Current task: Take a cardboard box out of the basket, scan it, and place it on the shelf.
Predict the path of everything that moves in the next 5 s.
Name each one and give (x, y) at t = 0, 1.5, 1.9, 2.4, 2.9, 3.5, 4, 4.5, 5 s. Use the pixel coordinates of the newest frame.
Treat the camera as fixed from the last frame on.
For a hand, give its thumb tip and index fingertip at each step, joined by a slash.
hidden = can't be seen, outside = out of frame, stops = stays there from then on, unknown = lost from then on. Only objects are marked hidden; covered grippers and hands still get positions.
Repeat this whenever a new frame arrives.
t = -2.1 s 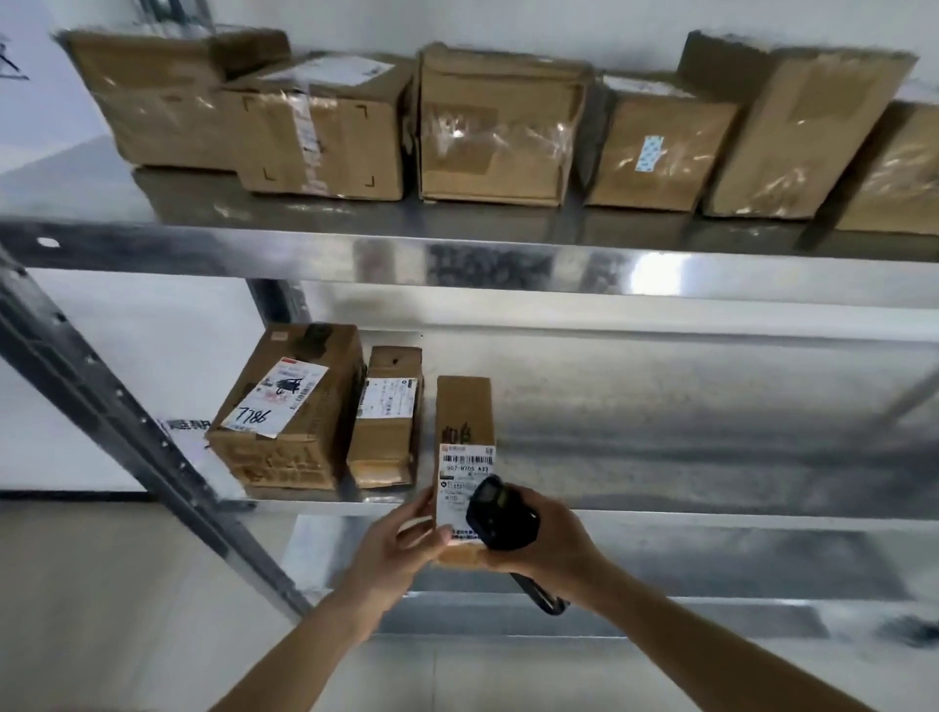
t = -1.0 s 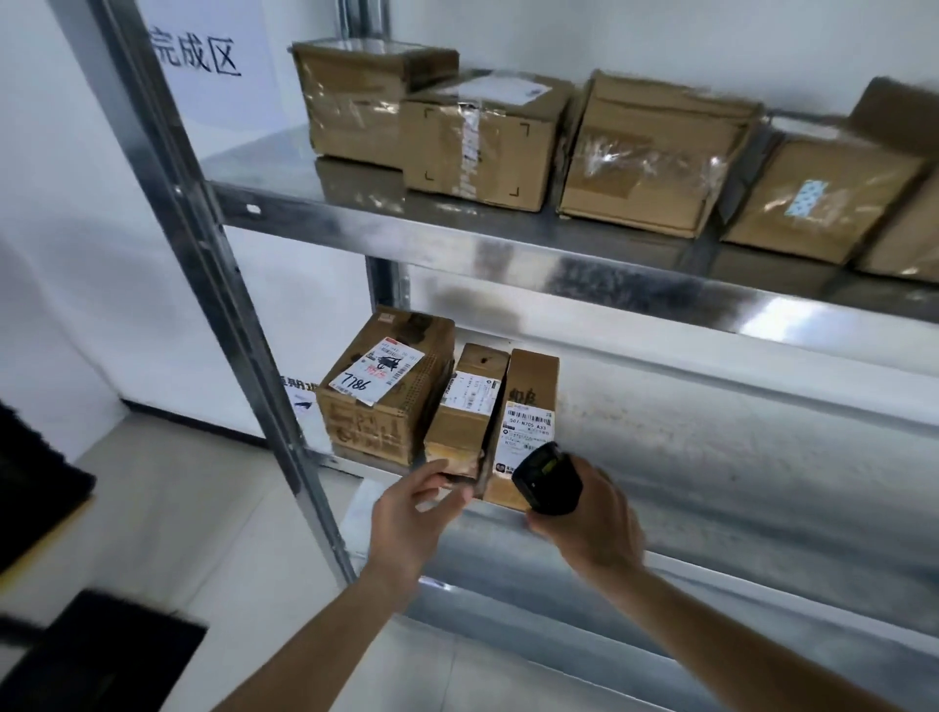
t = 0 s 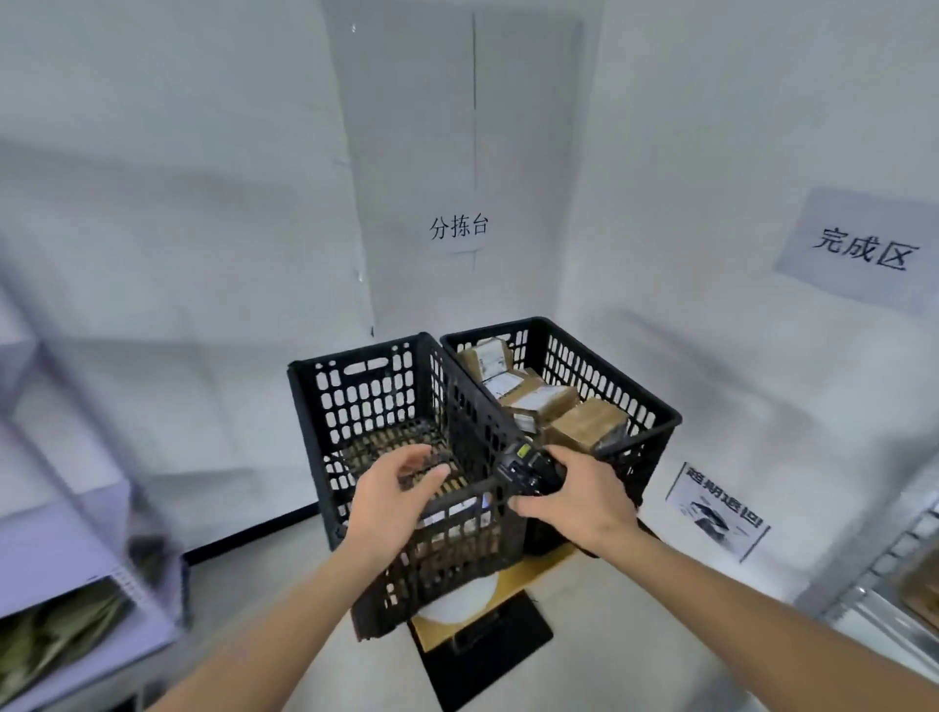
black handheld barcode scanner: (531, 470) (482, 413) (481, 413) (482, 413) (487, 401) (545, 407) outside hidden hidden
flat cardboard box with blue-cornered label and end sticker: hidden (459, 521) (459, 523) (456, 514) (423, 451) (469, 392) outside hidden hidden
left hand: (445, 468)/(433, 449) (444, 534)/(429, 501) (444, 530)/(432, 519) (439, 522)/(431, 506) (401, 467)/(396, 448) (452, 434)/(430, 397) outside/(848, 442) unknown
right hand: (503, 502)/(534, 449) (469, 427)/(495, 389) (468, 428)/(495, 389) (467, 427)/(492, 387) (467, 418)/(498, 382) (509, 448)/(547, 396) outside unknown

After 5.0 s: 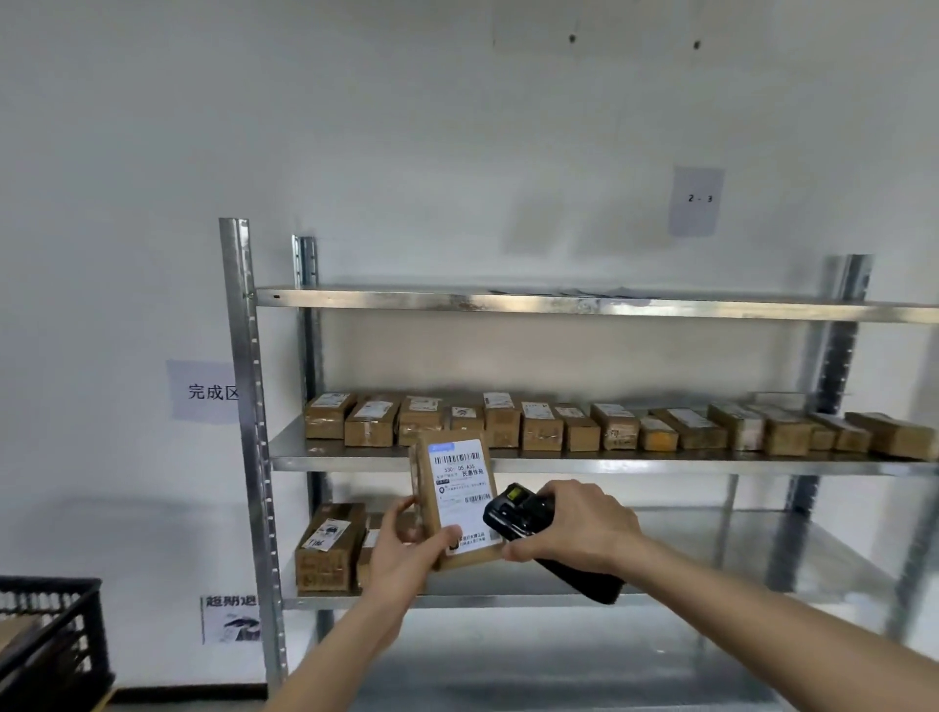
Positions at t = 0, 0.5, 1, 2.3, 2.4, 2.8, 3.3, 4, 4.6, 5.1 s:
black handheld barcode scanner: (528, 520) (590, 539) (520, 535) (467, 557) (466, 556) (464, 551) (472, 547) (266, 604) (24, 611) (31, 587)
flat cardboard box with blue-cornered label and end sticker: (456, 496) (540, 527) (488, 531) (452, 544) (451, 544) (449, 537) (444, 549) stops
left hand: (461, 533)/(420, 499) (530, 545)/(514, 532) (481, 547)/(466, 535) (445, 563)/(437, 552) (443, 560)/(436, 551) (438, 556)/(439, 547) (438, 545)/(432, 535) (201, 605)/(186, 593) outside outside
right hand: (498, 550)/(533, 516) (570, 570)/(567, 527) (506, 560)/(505, 533) (459, 571)/(461, 553) (459, 571)/(460, 551) (457, 566)/(459, 548) (463, 561)/(467, 542) (244, 634)/(254, 593) outside/(19, 604) (17, 613)/(29, 593)

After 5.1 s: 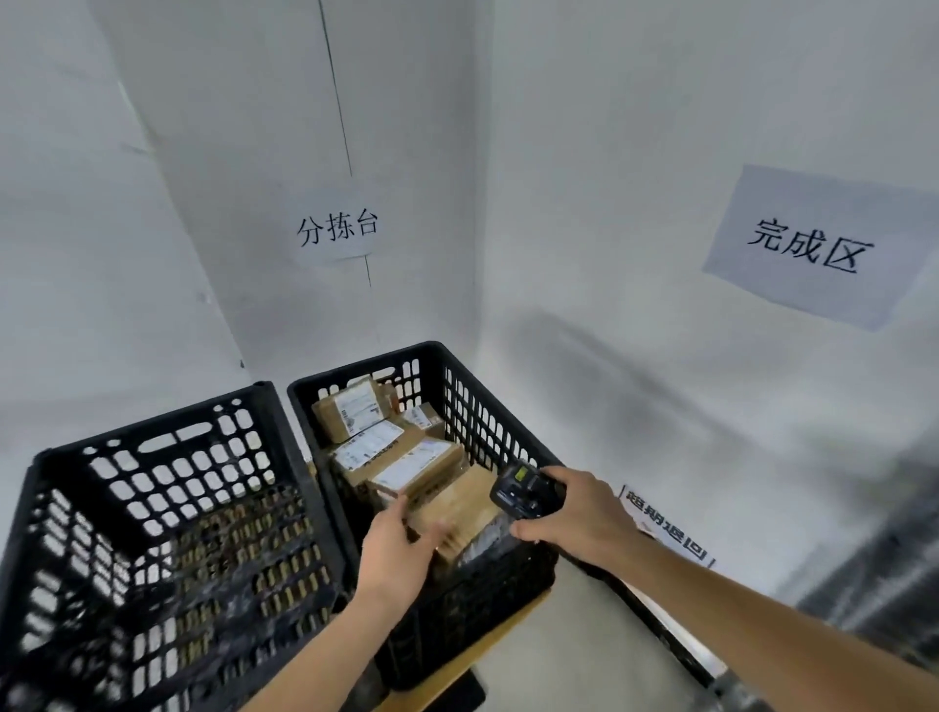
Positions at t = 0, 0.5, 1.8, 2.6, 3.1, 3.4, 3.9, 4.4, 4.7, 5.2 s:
black handheld barcode scanner: (530, 493) (504, 483) outside hidden hidden hidden hidden hidden hidden hidden
taped cardboard box with barcode label: (461, 509) (459, 512) (555, 497) hidden hidden hidden hidden hidden hidden hidden
left hand: (444, 514)/(401, 486) (448, 516)/(414, 505) (543, 627)/(462, 456) unknown
right hand: (510, 537)/(524, 492) (487, 513)/(503, 492) (710, 656)/(773, 561) unknown

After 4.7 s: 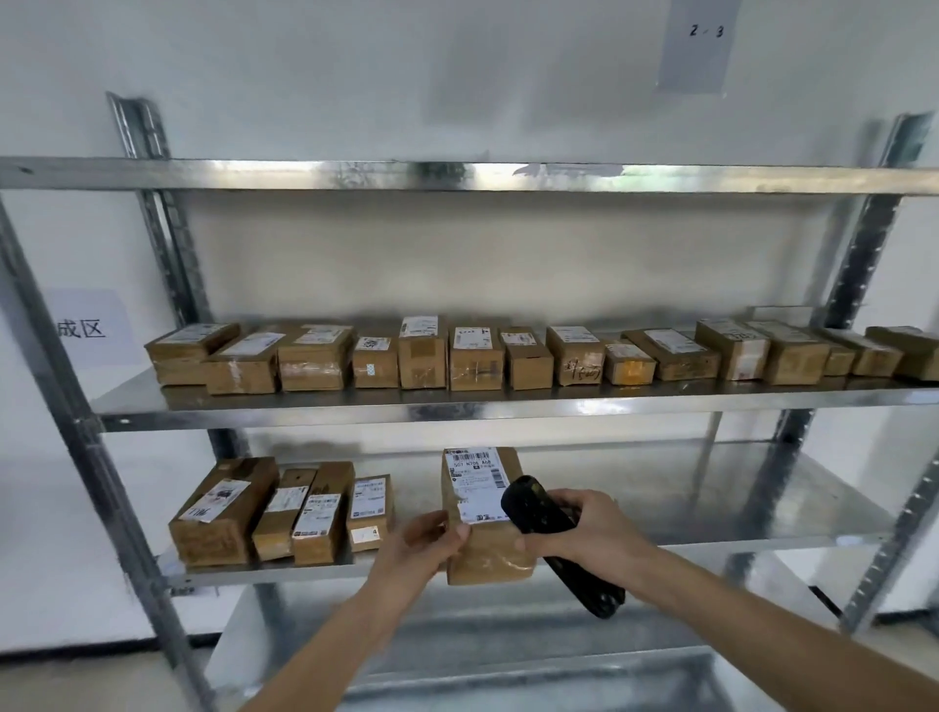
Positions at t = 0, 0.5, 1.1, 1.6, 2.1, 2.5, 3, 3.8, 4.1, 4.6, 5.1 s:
black handheld barcode scanner: (547, 523) (464, 509) (437, 522) (432, 516) (432, 515) (427, 503) (208, 502) outside outside outside outside
taped cardboard box with barcode label: (486, 512) (430, 501) (415, 509) (414, 503) (414, 503) (409, 512) stops
left hand: (472, 529)/(462, 515) (416, 518)/(412, 512) (406, 535)/(402, 524) (404, 520)/(398, 503) (400, 516)/(394, 504) (379, 511)/(371, 499) (151, 495)/(135, 484) outside outside outside outside
right hand: (518, 550)/(528, 513) (445, 530)/(454, 508) (422, 537)/(431, 523) (419, 531)/(432, 515) (423, 532)/(433, 511) (417, 524)/(424, 497) (187, 536)/(195, 500) outside outside outside outside

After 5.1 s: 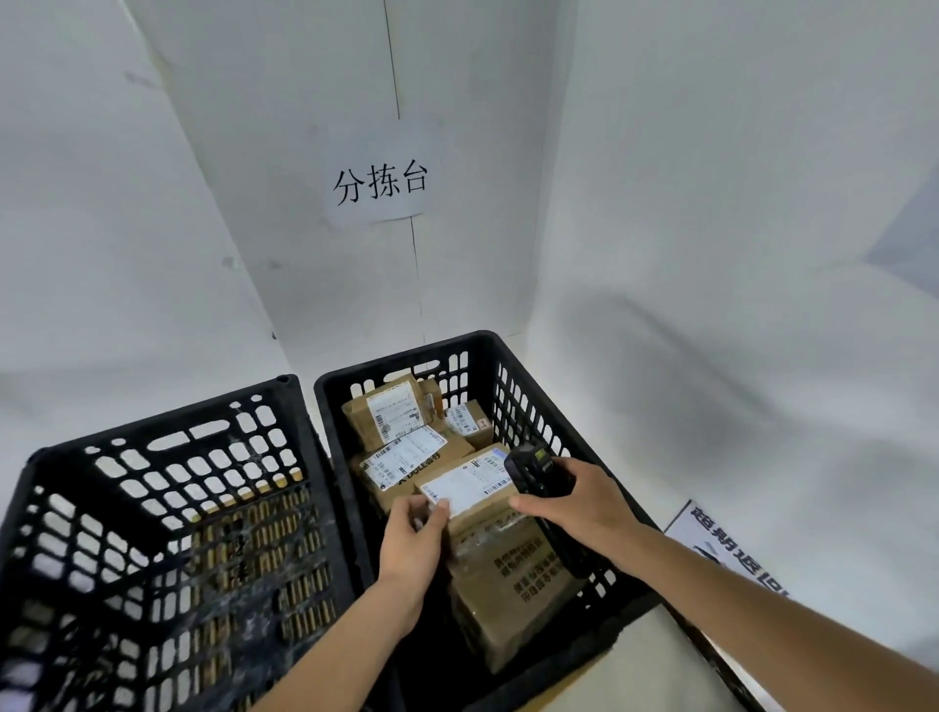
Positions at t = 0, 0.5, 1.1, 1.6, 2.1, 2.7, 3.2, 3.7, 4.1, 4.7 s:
black handheld barcode scanner: (541, 479) (784, 699) hidden hidden hidden hidden hidden hidden hidden hidden
small cardboard box with blue-marked label: (472, 492) (582, 593) hidden hidden hidden hidden hidden hidden hidden hidden
left hand: (446, 497)/(436, 506) (524, 630)/(487, 556) unknown
right hand: (509, 502)/(529, 476) outside/(729, 628) unknown

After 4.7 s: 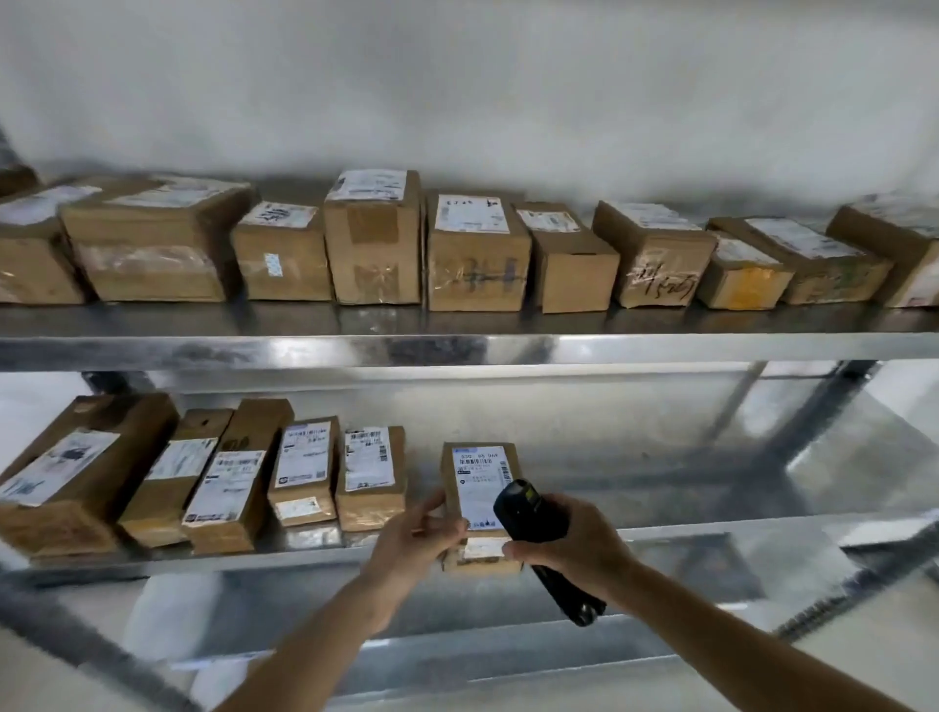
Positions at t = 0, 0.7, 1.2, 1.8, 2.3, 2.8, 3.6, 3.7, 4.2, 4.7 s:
black handheld barcode scanner: (536, 526) (487, 483) (486, 477) (398, 498) outside hidden outside outside outside outside
small cardboard box with blue-marked label: (483, 502) (457, 455) (454, 451) (432, 458) hidden hidden hidden hidden hidden hidden
left hand: (475, 527)/(463, 493) (436, 489)/(424, 470) (433, 480)/(414, 466) (330, 530)/(317, 513) unknown
right hand: (505, 563)/(517, 524) (469, 506)/(479, 480) (468, 504)/(477, 476) (367, 539)/(384, 486) outside unknown

